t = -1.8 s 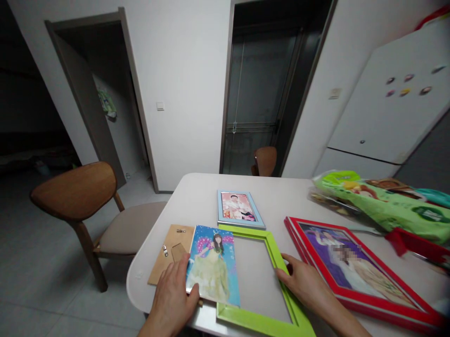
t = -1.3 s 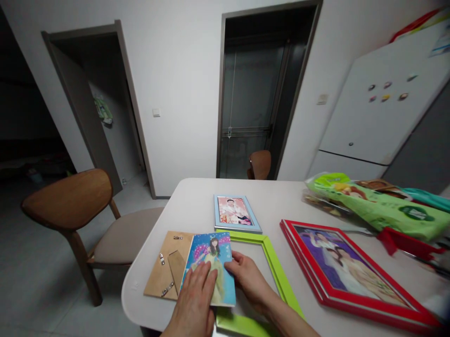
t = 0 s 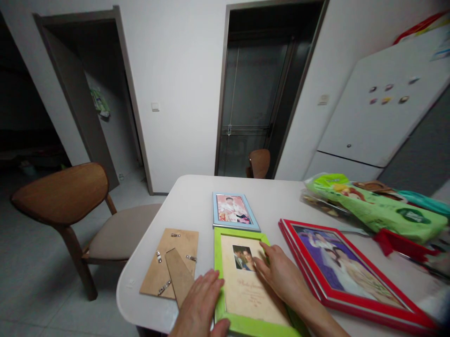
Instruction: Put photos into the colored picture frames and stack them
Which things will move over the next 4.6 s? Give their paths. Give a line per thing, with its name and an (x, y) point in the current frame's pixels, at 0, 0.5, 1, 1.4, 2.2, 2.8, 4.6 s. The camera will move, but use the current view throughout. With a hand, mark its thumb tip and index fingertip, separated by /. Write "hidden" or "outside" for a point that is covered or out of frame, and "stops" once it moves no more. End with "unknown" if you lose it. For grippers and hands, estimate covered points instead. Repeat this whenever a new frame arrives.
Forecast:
green picture frame: (253, 281) (253, 281) (253, 281) (253, 281) (253, 281) (253, 281) (303, 262)
photo of girl in yellow dress with paper insert: (251, 279) (342, 258) stops
brown backing board of green frame: (172, 265) (171, 268) (246, 276) (247, 272) (247, 272) (247, 272) (284, 243)
left hand: (218, 318)/(223, 281) (155, 328)/(158, 285) (240, 317)/(238, 281) (243, 319)/(241, 288) outside/(239, 312) outside/(239, 312) (311, 299)/(279, 258)
right hand: (257, 257)/(257, 245) (178, 300)/(173, 263) (274, 306)/(258, 285) (269, 298)/(260, 281) (269, 277)/(260, 271) (249, 296)/(240, 292) (308, 257)/(292, 245)

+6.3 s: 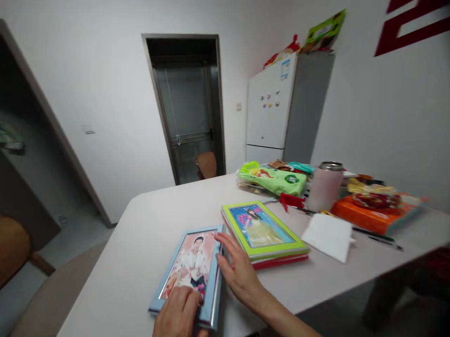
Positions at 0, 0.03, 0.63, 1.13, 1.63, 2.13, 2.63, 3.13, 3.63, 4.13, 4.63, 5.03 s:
light blue picture frame: (191, 271) (190, 266) (176, 285) (170, 289) (170, 289) (170, 289) (170, 289) (170, 289) (170, 289) (170, 289) (191, 277) (190, 281)
pink portrait photo with paper insert: (191, 266) (191, 259) hidden hidden hidden hidden hidden hidden hidden (186, 255) (193, 272) (178, 265)
brown backing board of blue frame: hidden hidden (176, 281) (176, 283) (176, 283) (176, 283) (176, 283) (176, 283) (171, 280) (143, 292) (115, 306) (73, 318)
left hand: (192, 310)/(198, 288) (192, 310)/(198, 288) (161, 334)/(151, 303) outside/(169, 331) outside/(167, 331) outside/(167, 331) outside/(168, 331) outside/(169, 336) (176, 336)/(172, 320) (140, 288)/(140, 278) (112, 305)/(113, 289) (196, 298)/(199, 267)
right hand: (217, 255)/(212, 237) (217, 253)/(212, 236) (188, 300)/(184, 281) (188, 314)/(180, 310) (157, 285)/(158, 290) (179, 257)/(178, 258) (199, 264)/(193, 267) (201, 261)/(198, 266) (189, 291)/(187, 270) (187, 268)/(185, 254) (209, 256)/(208, 240) (201, 257)/(207, 237)

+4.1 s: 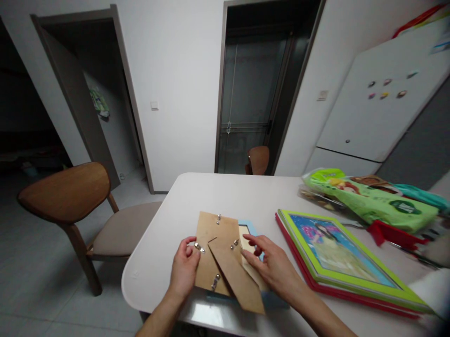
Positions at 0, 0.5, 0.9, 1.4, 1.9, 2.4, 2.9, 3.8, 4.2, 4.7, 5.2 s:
pink portrait photo with paper insert: (245, 239) (243, 257) (242, 245) (208, 255) (207, 249) (249, 259) (247, 259) (245, 260) (245, 260) hidden hidden
brown backing board of blue frame: (219, 255) (187, 254) (179, 249) (179, 249) (179, 249) (179, 249) (179, 249) (185, 251) (180, 246) (242, 256) (242, 253)
left hand: (200, 248)/(197, 240) (173, 250)/(174, 239) (258, 283)/(266, 257) (192, 270)/(190, 256) (213, 283)/(222, 254) (225, 269)/(218, 244) (235, 286)/(235, 265) (175, 286)/(176, 258) (174, 278)/(170, 246) (238, 293)/(235, 265) (243, 310)/(236, 286)
right hand: (247, 251)/(242, 237) (266, 250)/(263, 234) (262, 248)/(265, 231) (271, 257)/(270, 243) (222, 244)/(219, 230) (261, 247)/(254, 234) (258, 242)/(254, 233) (194, 276)/(196, 257) (193, 269)/(187, 243) (261, 279)/(251, 263) (260, 247)/(253, 243)

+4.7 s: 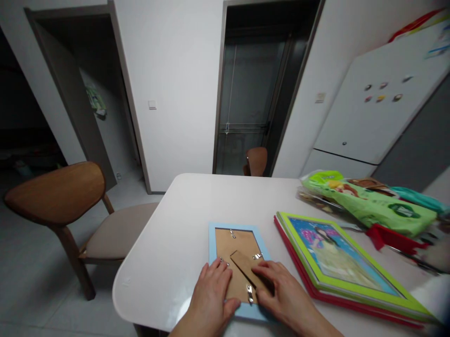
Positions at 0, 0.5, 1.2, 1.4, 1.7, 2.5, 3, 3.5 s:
left hand: (235, 303)/(232, 273) (241, 321)/(233, 295) (238, 317)/(231, 294) (236, 316)/(231, 297) (236, 318)/(231, 296) (236, 316)/(229, 297) (236, 320)/(229, 296) (238, 326)/(230, 290)
right hand: (260, 287)/(249, 270) (258, 253)/(251, 247) (261, 262)/(253, 254) (251, 288)/(241, 290) (242, 288)/(235, 290) (225, 258)/(220, 259) (229, 236)/(228, 236) (230, 228)/(232, 231)

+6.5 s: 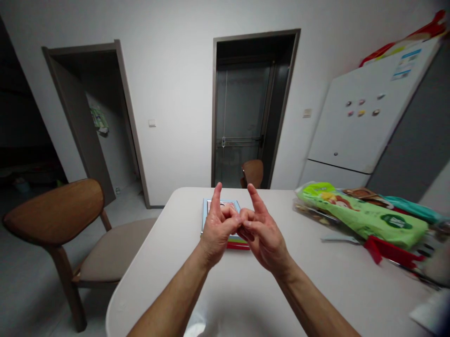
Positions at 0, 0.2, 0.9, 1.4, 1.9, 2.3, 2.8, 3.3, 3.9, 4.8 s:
light blue picture frame: (221, 214) (221, 214) (223, 219) (268, 298) (239, 305) (237, 306) (237, 306) (237, 306) (237, 306) (250, 307)
pink portrait photo with paper insert: (225, 209) (225, 209) (222, 217) hidden hidden hidden hidden hidden hidden (248, 302)
brown backing board of blue frame: hidden hidden hidden (268, 292) (238, 299) (233, 300) (233, 300) (233, 300) (233, 300) (175, 294)
left hand: (246, 217)/(222, 184) (242, 223)/(219, 195) (215, 234)/(220, 245) outside/(288, 329) outside (211, 310)/(207, 273) (207, 312)/(207, 276) (207, 312)/(207, 274) (208, 309)/(206, 273) (160, 280)/(156, 267)
right hand: (244, 221)/(248, 185) (242, 225)/(245, 195) (227, 244)/(222, 236) (293, 264)/(276, 250) (267, 300)/(258, 279) (258, 288)/(249, 285) (214, 292)/(211, 298) (228, 267)/(222, 257) (244, 325)/(234, 295) (269, 286)/(265, 264)

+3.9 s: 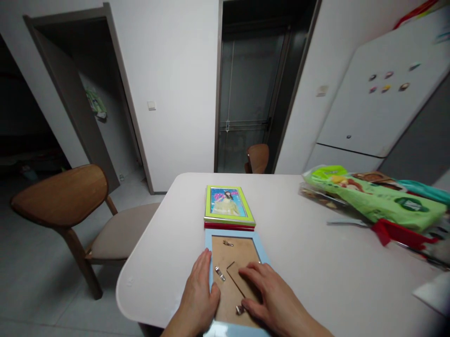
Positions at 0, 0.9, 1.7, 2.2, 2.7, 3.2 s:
light blue picture frame: (240, 283) (252, 284) (256, 285) (257, 281) stops
pink portrait photo with paper insert: hidden (250, 279) (211, 268) (209, 275) (230, 263) (230, 254)
brown backing board of blue frame: (238, 277) (179, 272) (169, 273) stops
left hand: (211, 285)/(209, 253) (164, 259)/(160, 248) (192, 275)/(192, 259) (206, 322)/(213, 281) (215, 271)/(214, 252) (228, 283)/(218, 252)
right hand: (246, 299)/(237, 273) (272, 264)/(268, 244) (280, 262)/(278, 246) (243, 266)/(243, 245) (244, 254)/(237, 243) (236, 260)/(232, 244)

